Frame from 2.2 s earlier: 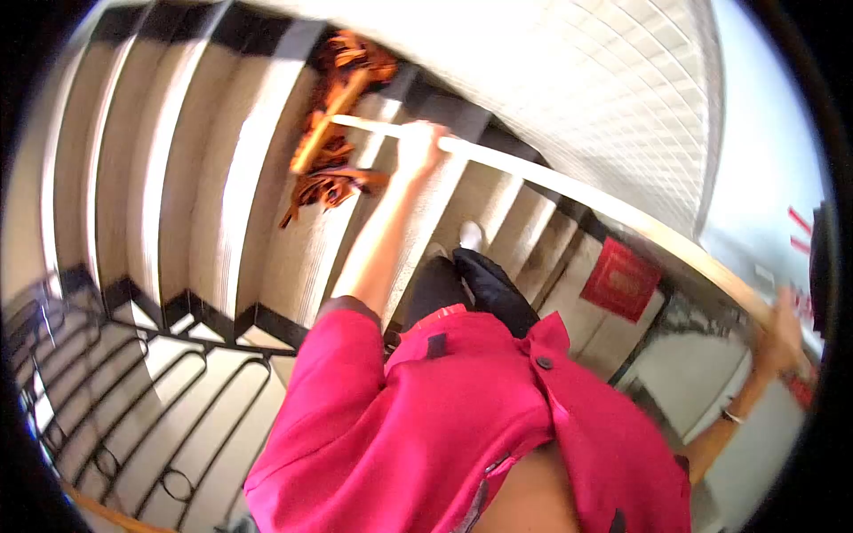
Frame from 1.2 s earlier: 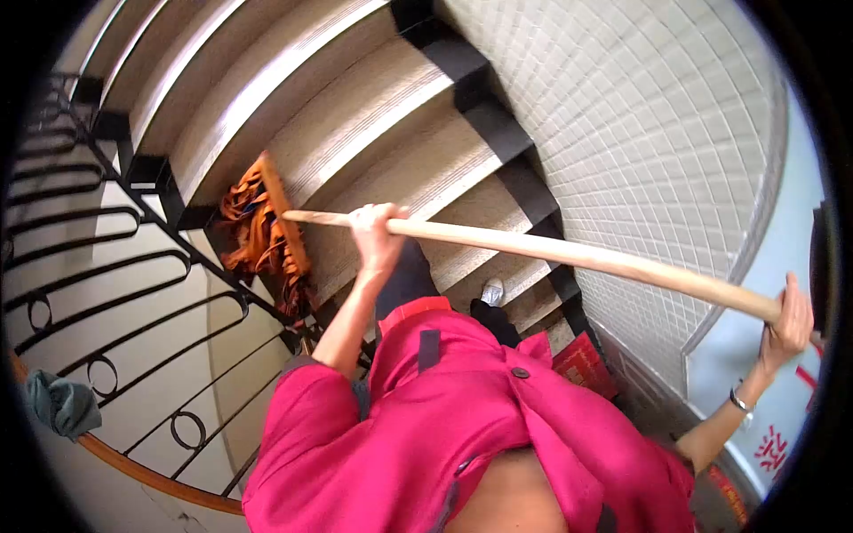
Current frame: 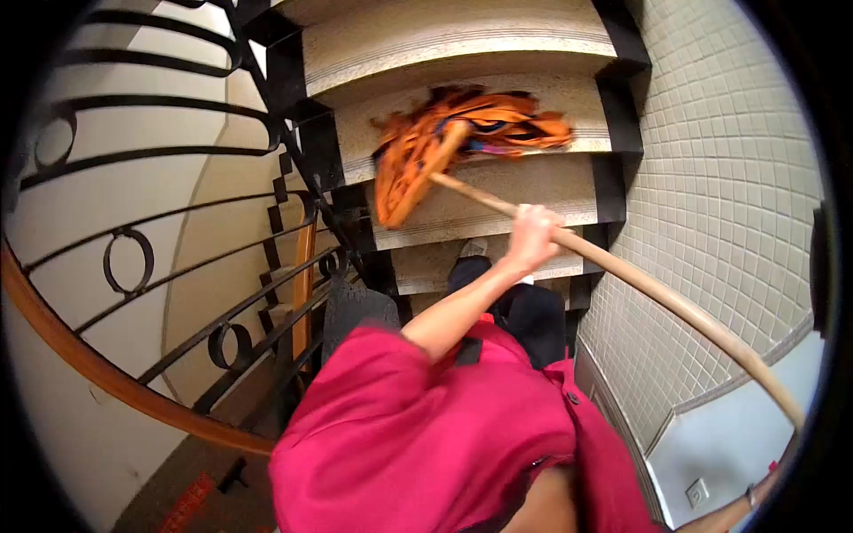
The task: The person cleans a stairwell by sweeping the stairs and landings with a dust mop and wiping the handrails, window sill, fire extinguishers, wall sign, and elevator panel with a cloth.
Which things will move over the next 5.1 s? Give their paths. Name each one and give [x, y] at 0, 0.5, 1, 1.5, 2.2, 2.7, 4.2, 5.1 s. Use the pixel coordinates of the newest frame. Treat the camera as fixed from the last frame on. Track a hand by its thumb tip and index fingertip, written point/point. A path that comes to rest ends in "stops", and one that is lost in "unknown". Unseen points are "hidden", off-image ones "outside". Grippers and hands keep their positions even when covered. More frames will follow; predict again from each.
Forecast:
wooden-handled mop with orange cloth strips: [570, 241] [559, 286] [619, 371] [635, 334] [484, 341] [543, 376] [583, 396] [520, 409]
left hand: [566, 233]/[557, 231] [525, 227]/[505, 240] [616, 361]/[617, 359] [616, 292]/[618, 289] [474, 311]/[466, 318] [526, 329]/[517, 335] [579, 384]/[579, 384] [506, 368]/[497, 374]

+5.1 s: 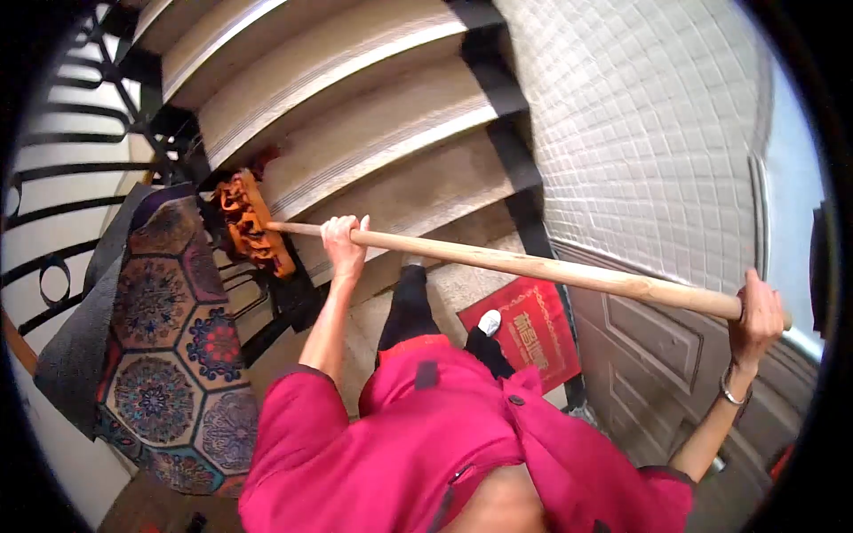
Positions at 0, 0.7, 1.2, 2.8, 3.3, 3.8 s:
wooden-handled mop with orange cloth strips: [384, 241] [594, 346] [510, 304] hidden [424, 223] outside
left hand: [370, 218]/[355, 235] [581, 335]/[582, 333] [498, 301]/[495, 299] unknown
right hand: [751, 284]/[752, 266] [640, 513]/[653, 504] [751, 375]/[754, 349] unknown

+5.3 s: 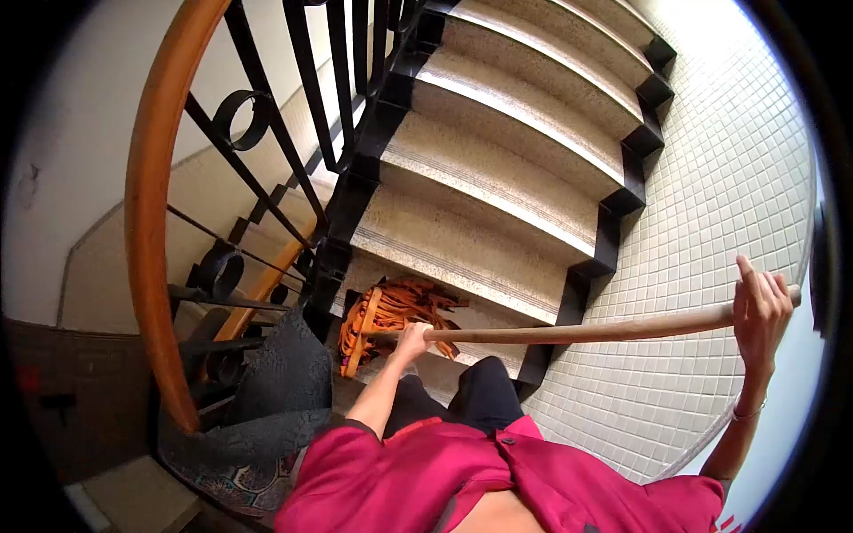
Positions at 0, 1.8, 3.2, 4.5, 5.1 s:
wooden-handled mop with orange cloth strips: [450, 336] [688, 16] outside [568, 75] [605, 436]
left hand: [436, 338]/[432, 335] [679, 5]/outside outside [516, 151]/[520, 161] [572, 424]/[586, 413]

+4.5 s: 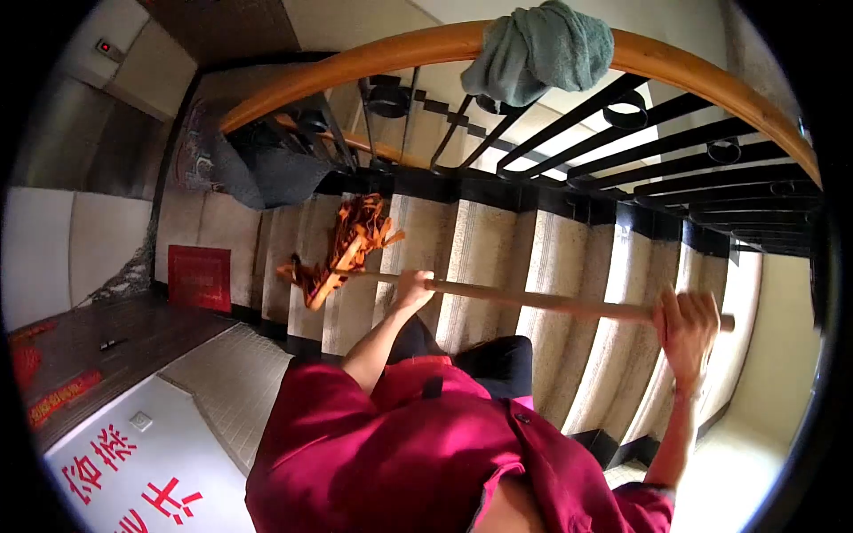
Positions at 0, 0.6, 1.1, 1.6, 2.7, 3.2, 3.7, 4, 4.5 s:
wooden-handled mop with orange cloth strips: [453, 288] [254, 377] [287, 411] [266, 418] [233, 360] [209, 338] [231, 337] [229, 341] [171, 374]
grey-green cleaning cloth: [537, 52] [500, 70] [299, 105] [259, 121] [234, 127] [157, 203] [128, 385] [136, 422] [106, 237]
left hand: [431, 280]/[424, 284] [261, 349]/[269, 360] [276, 387]/[287, 387] [258, 397]/[268, 396] [233, 347]/[242, 351] [216, 332]/[223, 335] [236, 334]/[240, 336] [235, 337]/[242, 339] [200, 338]/[203, 342]
right hand: [658, 299]/[667, 290] [495, 51]/[462, 10] [285, 100]/[262, 76] [241, 120]/[226, 93] [222, 121]/[215, 111] [144, 193]/[145, 181] [125, 383]/[119, 390] [138, 402]/[137, 410] [109, 227]/[102, 229]

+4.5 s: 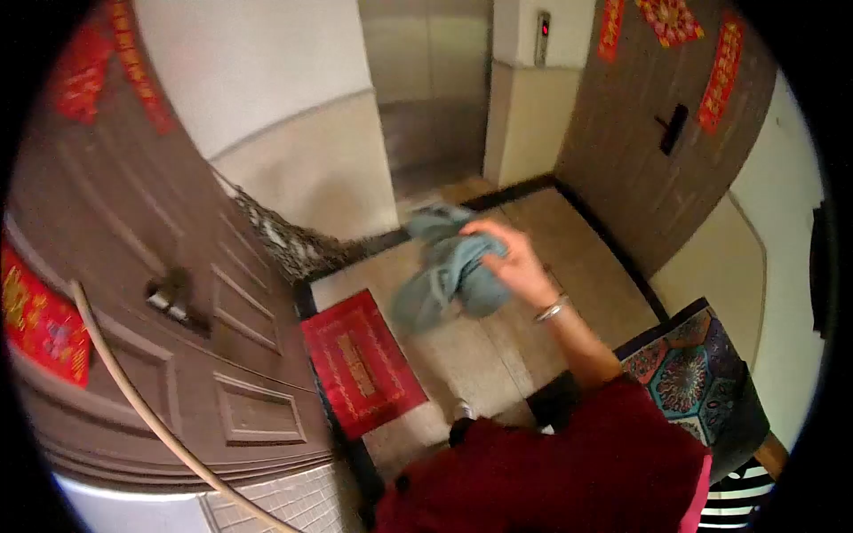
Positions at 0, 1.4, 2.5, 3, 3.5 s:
wooden-handled mop with orange cloth strips: [220, 485] [438, 133] [449, 128] [483, 126] [578, 138]
grey-green cleaning cloth: [450, 266] [583, 134] [546, 24] [552, 98] [638, 230]
left hand: [329, 523]/[327, 529] [451, 135]/[450, 138] [464, 132]/[459, 135] [493, 131]/[490, 133] [580, 148]/[575, 149]
right hand: [486, 264]/[469, 237] [592, 132]/[595, 125] [547, 22]/[549, 16] [554, 98]/[556, 93] [638, 230]/[645, 234]

